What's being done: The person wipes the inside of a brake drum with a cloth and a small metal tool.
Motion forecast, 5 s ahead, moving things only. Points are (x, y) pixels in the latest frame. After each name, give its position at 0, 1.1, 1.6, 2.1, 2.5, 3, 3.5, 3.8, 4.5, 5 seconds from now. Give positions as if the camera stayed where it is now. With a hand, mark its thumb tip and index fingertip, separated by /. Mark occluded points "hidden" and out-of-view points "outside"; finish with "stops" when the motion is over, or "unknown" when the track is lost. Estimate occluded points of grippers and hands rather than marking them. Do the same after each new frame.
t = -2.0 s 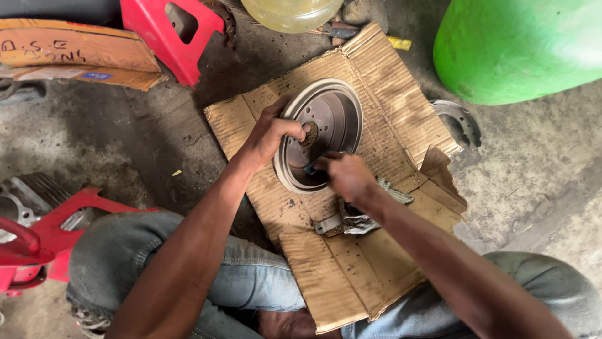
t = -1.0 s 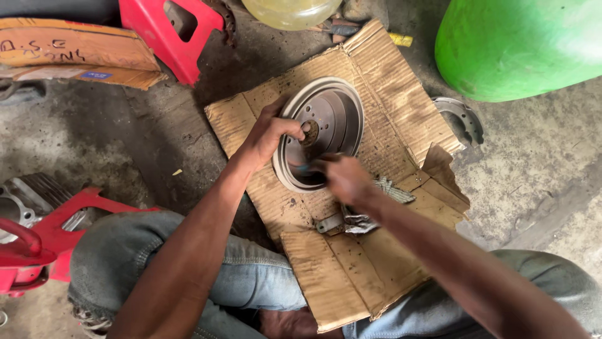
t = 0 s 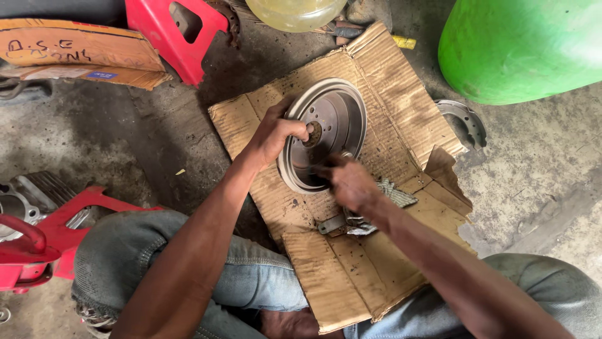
round metal brake drum: (322, 136) (321, 136) (320, 136) (322, 136) (329, 137) (314, 145) stops
small teal sandpaper piece: (313, 170) (321, 168) (309, 172) (325, 156) (337, 167) (304, 169) (293, 175) (297, 180) (291, 176) (293, 174)
left hand: (303, 132)/(310, 111) (301, 132)/(311, 106) (298, 133)/(309, 104) (303, 133)/(311, 104) (314, 168)/(309, 117) (294, 135)/(309, 125) (298, 115)/(306, 120) (299, 119)/(309, 110) (301, 122)/(310, 113) (302, 123)/(310, 111)
right hand: (332, 181)/(304, 167) (332, 174)/(326, 184) (325, 177)/(320, 187) (339, 158)/(330, 163) (347, 162)/(334, 157) (314, 172)/(304, 160) (295, 168)/(290, 160) (293, 191)/(286, 181) (309, 179)/(287, 169) (312, 185)/(287, 173)

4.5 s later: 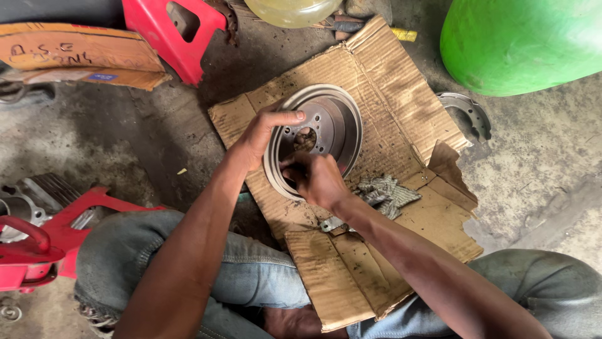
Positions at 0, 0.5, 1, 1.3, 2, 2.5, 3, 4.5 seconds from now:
small teal sandpaper piece: (291, 172) (293, 171) (293, 172) (292, 172) (308, 178) (296, 176) (316, 171) (296, 177)
right hand: (309, 175)/(287, 166) (312, 181)/(287, 169) (308, 182)/(288, 172) (310, 181)/(289, 171) (320, 179)/(305, 179) (313, 177)/(291, 172) (337, 169)/(318, 166) (312, 192)/(285, 180)

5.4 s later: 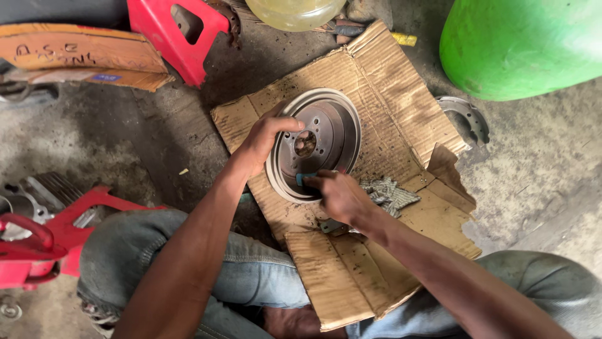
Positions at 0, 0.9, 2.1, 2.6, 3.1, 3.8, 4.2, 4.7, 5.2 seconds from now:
small teal sandpaper piece: (302, 179) (297, 178) (289, 175) (305, 182) (296, 175) (300, 178) (295, 182) (296, 183) (293, 177)
right hand: (317, 192)/(293, 177) (320, 190)/(304, 186) (312, 188)/(286, 175) (317, 190)/(294, 179) (307, 185)/(288, 168) (322, 193)/(299, 181) (324, 196)/(294, 180) (318, 197)/(289, 182) (309, 193)/(285, 175)

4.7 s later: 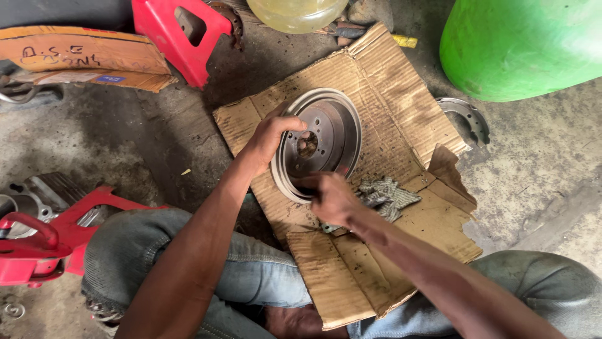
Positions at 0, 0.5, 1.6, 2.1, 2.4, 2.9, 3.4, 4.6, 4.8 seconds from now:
round metal brake drum: (316, 145) (317, 143) (318, 144) (320, 139) (322, 119) (318, 135) stops
small teal sandpaper piece: (298, 183) (295, 176) (317, 174) (316, 175) (322, 151) (294, 164) (297, 166) (304, 171) (302, 171)
left hand: (300, 125)/(306, 115) (298, 124)/(304, 116) (300, 120)/(309, 118) (295, 111)/(303, 118) (305, 128)/(303, 113) (297, 122)/(304, 116) stops
right hand: (320, 196)/(292, 181) (311, 193)/(288, 174) (325, 201)/(307, 179) (323, 203)/(310, 178) (302, 164)/(302, 156) (292, 196)/(287, 169) (314, 201)/(292, 163) (305, 183)/(294, 172) (313, 181)/(296, 171)

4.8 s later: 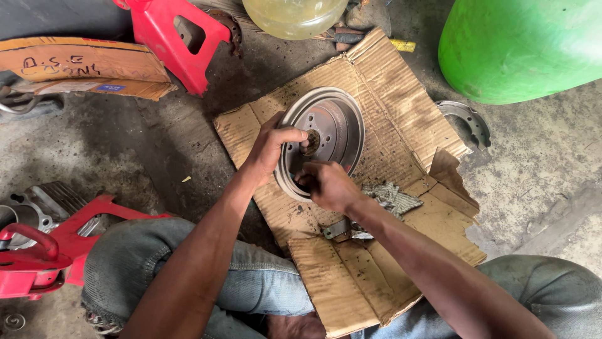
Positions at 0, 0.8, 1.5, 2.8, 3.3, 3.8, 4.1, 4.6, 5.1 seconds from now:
small teal sandpaper piece: (303, 178) (299, 172) (301, 166) (298, 170) (298, 169) (304, 178) (313, 177) (302, 182) (315, 179)
right hand: (314, 188)/(297, 179) (311, 185)/(297, 179) (321, 177)/(296, 162) (297, 174)/(289, 167) (300, 177)/(287, 171) (316, 176)/(300, 177) (325, 179)/(307, 177) (317, 184)/(297, 181) (320, 176)/(310, 176)

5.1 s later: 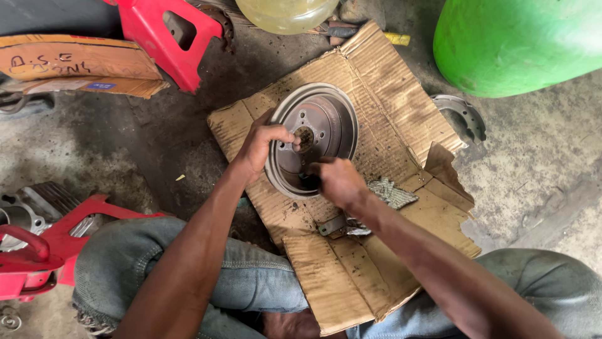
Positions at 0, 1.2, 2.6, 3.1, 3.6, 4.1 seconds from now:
small teal sandpaper piece: (308, 175) (319, 174) (290, 175) (296, 170) (288, 170) (296, 175)
left hand: (287, 135)/(297, 126) (300, 108)/(300, 119) (283, 134)/(296, 118) stops
right hand: (312, 172)/(302, 173) (328, 174)/(308, 169) (305, 190)/(285, 179) (319, 191)/(290, 173) (307, 192)/(284, 180) (321, 184)/(299, 177)

